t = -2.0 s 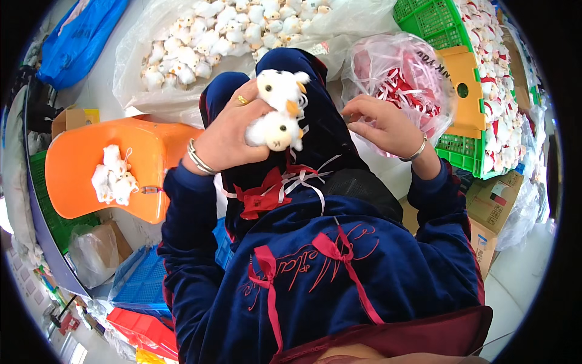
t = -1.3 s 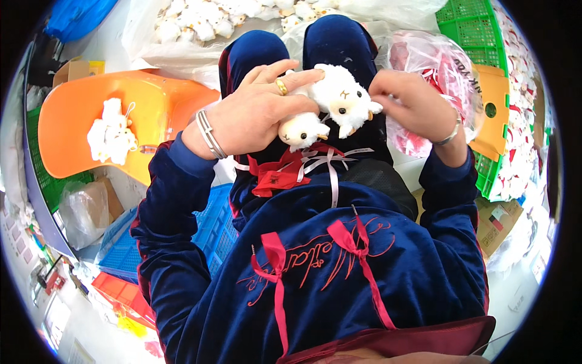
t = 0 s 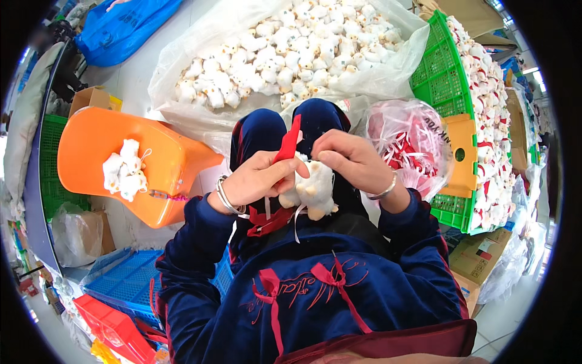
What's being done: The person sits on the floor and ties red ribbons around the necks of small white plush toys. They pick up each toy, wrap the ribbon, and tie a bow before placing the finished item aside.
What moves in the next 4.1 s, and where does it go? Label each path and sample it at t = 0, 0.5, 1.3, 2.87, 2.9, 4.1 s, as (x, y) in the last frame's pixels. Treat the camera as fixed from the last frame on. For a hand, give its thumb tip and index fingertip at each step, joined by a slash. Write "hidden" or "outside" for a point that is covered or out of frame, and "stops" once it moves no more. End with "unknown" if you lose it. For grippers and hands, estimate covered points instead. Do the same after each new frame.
white plush alpaca toy: (317, 189) (317, 189) (316, 196) (332, 143) (330, 144) (312, 148)
red fabric piece with pale ribbon ties: (288, 146) (306, 143) (279, 131) (333, 119) (333, 121) (328, 136)
left hand: (296, 161)/(305, 177) (304, 157)/(313, 181) (268, 133)/(277, 135) (333, 174)/(327, 152) (339, 180)/(330, 151) (312, 154)/(306, 153)
right hand: (320, 156)/(319, 157) (302, 151)/(299, 150) (328, 198)/(302, 185) (319, 167)/(345, 137) (317, 167)/(344, 138) (323, 136)/(324, 135)

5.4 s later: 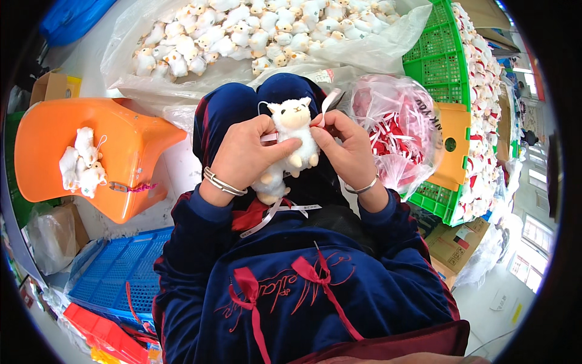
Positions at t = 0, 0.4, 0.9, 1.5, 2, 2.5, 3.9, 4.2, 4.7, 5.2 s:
red fabric piece with pale ribbon ties: (316, 124) (310, 117) (299, 135) (289, 130) (291, 130) (291, 119) (300, 122) (306, 119) (292, 119) (284, 121)
left hand: (296, 144)/(275, 140) (292, 137)/(274, 135) (295, 143)/(275, 136) (279, 122)/(280, 126) (295, 135)/(302, 117) (299, 124)/(296, 115) (286, 122)/(285, 115) (287, 120)/(289, 115) stops
right hand: (313, 131)/(314, 129) (307, 122)/(310, 119) (310, 135)/(312, 132) (295, 128)/(296, 124) (299, 131)/(296, 124) (308, 121)/(300, 108) (318, 157)/(316, 157) (321, 111)/(316, 121) (297, 130)/(297, 129) (293, 115)/(289, 109)

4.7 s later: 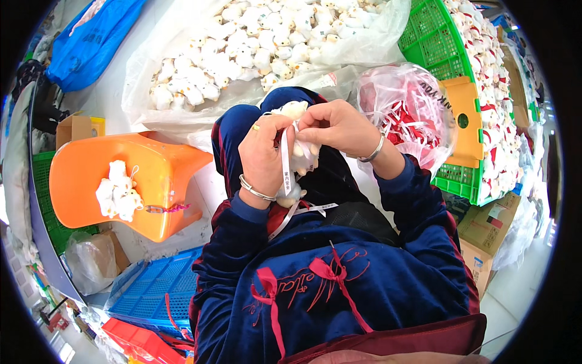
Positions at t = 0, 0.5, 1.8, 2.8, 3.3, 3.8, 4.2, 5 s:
red fabric piece with pale ribbon ties: (294, 127) (287, 130) (304, 120) (305, 122) (301, 126) (292, 133) (292, 136) (305, 133)
left hand: (291, 126)/(288, 122) (293, 127)/(290, 124) (293, 133)/(293, 129) (296, 134)/(288, 131) (292, 141)/(281, 142) (285, 143)/(274, 147) (303, 150)/(297, 147) (303, 143)/(299, 142)
right hand: (300, 136)/(301, 135) (296, 124)/(290, 119) (321, 111)/(324, 117) (315, 118)/(318, 113) (314, 121)/(325, 115) (313, 128)/(324, 127) (295, 142)/(297, 128) (300, 129)/(303, 126)

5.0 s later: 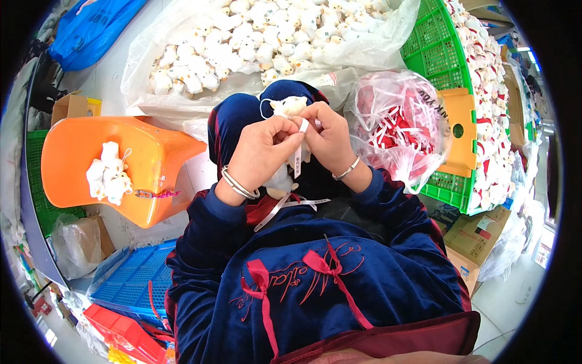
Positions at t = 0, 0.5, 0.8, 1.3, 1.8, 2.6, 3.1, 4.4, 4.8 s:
white plush alpaca toy: (295, 127) (299, 133) (300, 134) (301, 135) (301, 133) (302, 134) (301, 133) (298, 143) (299, 134)
left hand: (299, 136)/(296, 135) (296, 130)/(291, 129) (295, 131)/(293, 124) (299, 128)/(301, 122) (296, 129)/(297, 127) (297, 133)/(297, 129) (297, 128)/(295, 128) stops
right hand: (297, 122)/(300, 119) (305, 124)/(303, 119) (304, 122)/(303, 122) (308, 118)/(305, 119) (370, 70)/(353, 75) (317, 100)/(312, 104) (371, 95)/(366, 93) (299, 122)/(291, 119) (317, 140)/(312, 132)

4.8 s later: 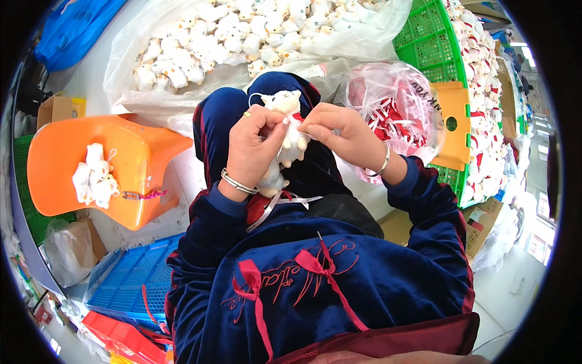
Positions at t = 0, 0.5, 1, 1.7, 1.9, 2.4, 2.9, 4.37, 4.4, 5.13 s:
white plush alpaca toy: (290, 128) (291, 129) (293, 129) (297, 133) (298, 134) (300, 132) (299, 131) (300, 132) (300, 133) (304, 136)
red fabric piece with pale ribbon ties: (294, 118) (294, 117) (293, 117) (297, 122) (298, 121) (302, 115) (305, 111) (303, 119) (303, 119) (307, 117)
left hand: (285, 124)/(282, 124) (285, 123)/(282, 119) (284, 129)/(284, 124) (287, 135)/(291, 126) (289, 133)/(294, 125) (296, 131)/(300, 123) (292, 132)/(296, 125) (290, 128)/(294, 120) (291, 128)/(295, 119) (305, 119)/(305, 117)
right hand: (308, 136)/(304, 126) (302, 121)/(306, 125) (303, 115)/(304, 112) (301, 119)/(297, 120) (303, 116)/(299, 114) (307, 105)/(318, 102) (316, 114)/(311, 97) (316, 121)/(302, 116) (316, 122)/(301, 115) (307, 103)/(304, 106)

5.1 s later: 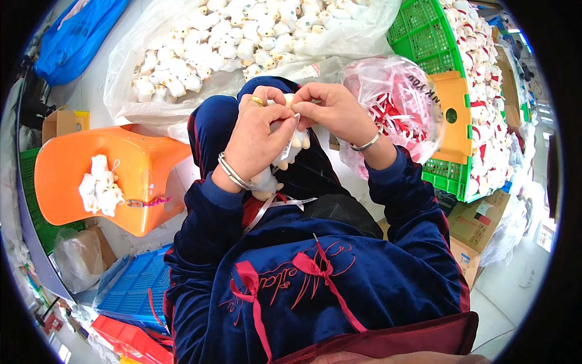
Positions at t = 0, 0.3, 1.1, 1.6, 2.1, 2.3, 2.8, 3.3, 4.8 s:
white plush alpaca toy: (294, 138) (291, 140) (275, 140) (272, 143) (270, 137) stops
red fabric piece with pale ribbon ties: (296, 119) (295, 120) (270, 117) (268, 121) (266, 114) (271, 113) (271, 111) (272, 114) (270, 118)
left hand: (293, 122)/(294, 120) (288, 122)/(286, 122) (266, 123)/(264, 121) (268, 126)/(265, 120) (264, 122)/(262, 117) (268, 122)/(266, 116) (267, 122)/(266, 116) (267, 125)/(266, 119) (267, 117)/(268, 118)
right hand: (294, 106)/(292, 109) (287, 106)/(290, 110) (261, 104)/(263, 111) (264, 102)/(267, 105) (271, 114)/(271, 110) (272, 111)/(275, 110) (273, 112)/(267, 103) (271, 107)/(268, 106) (278, 121)/(276, 119)

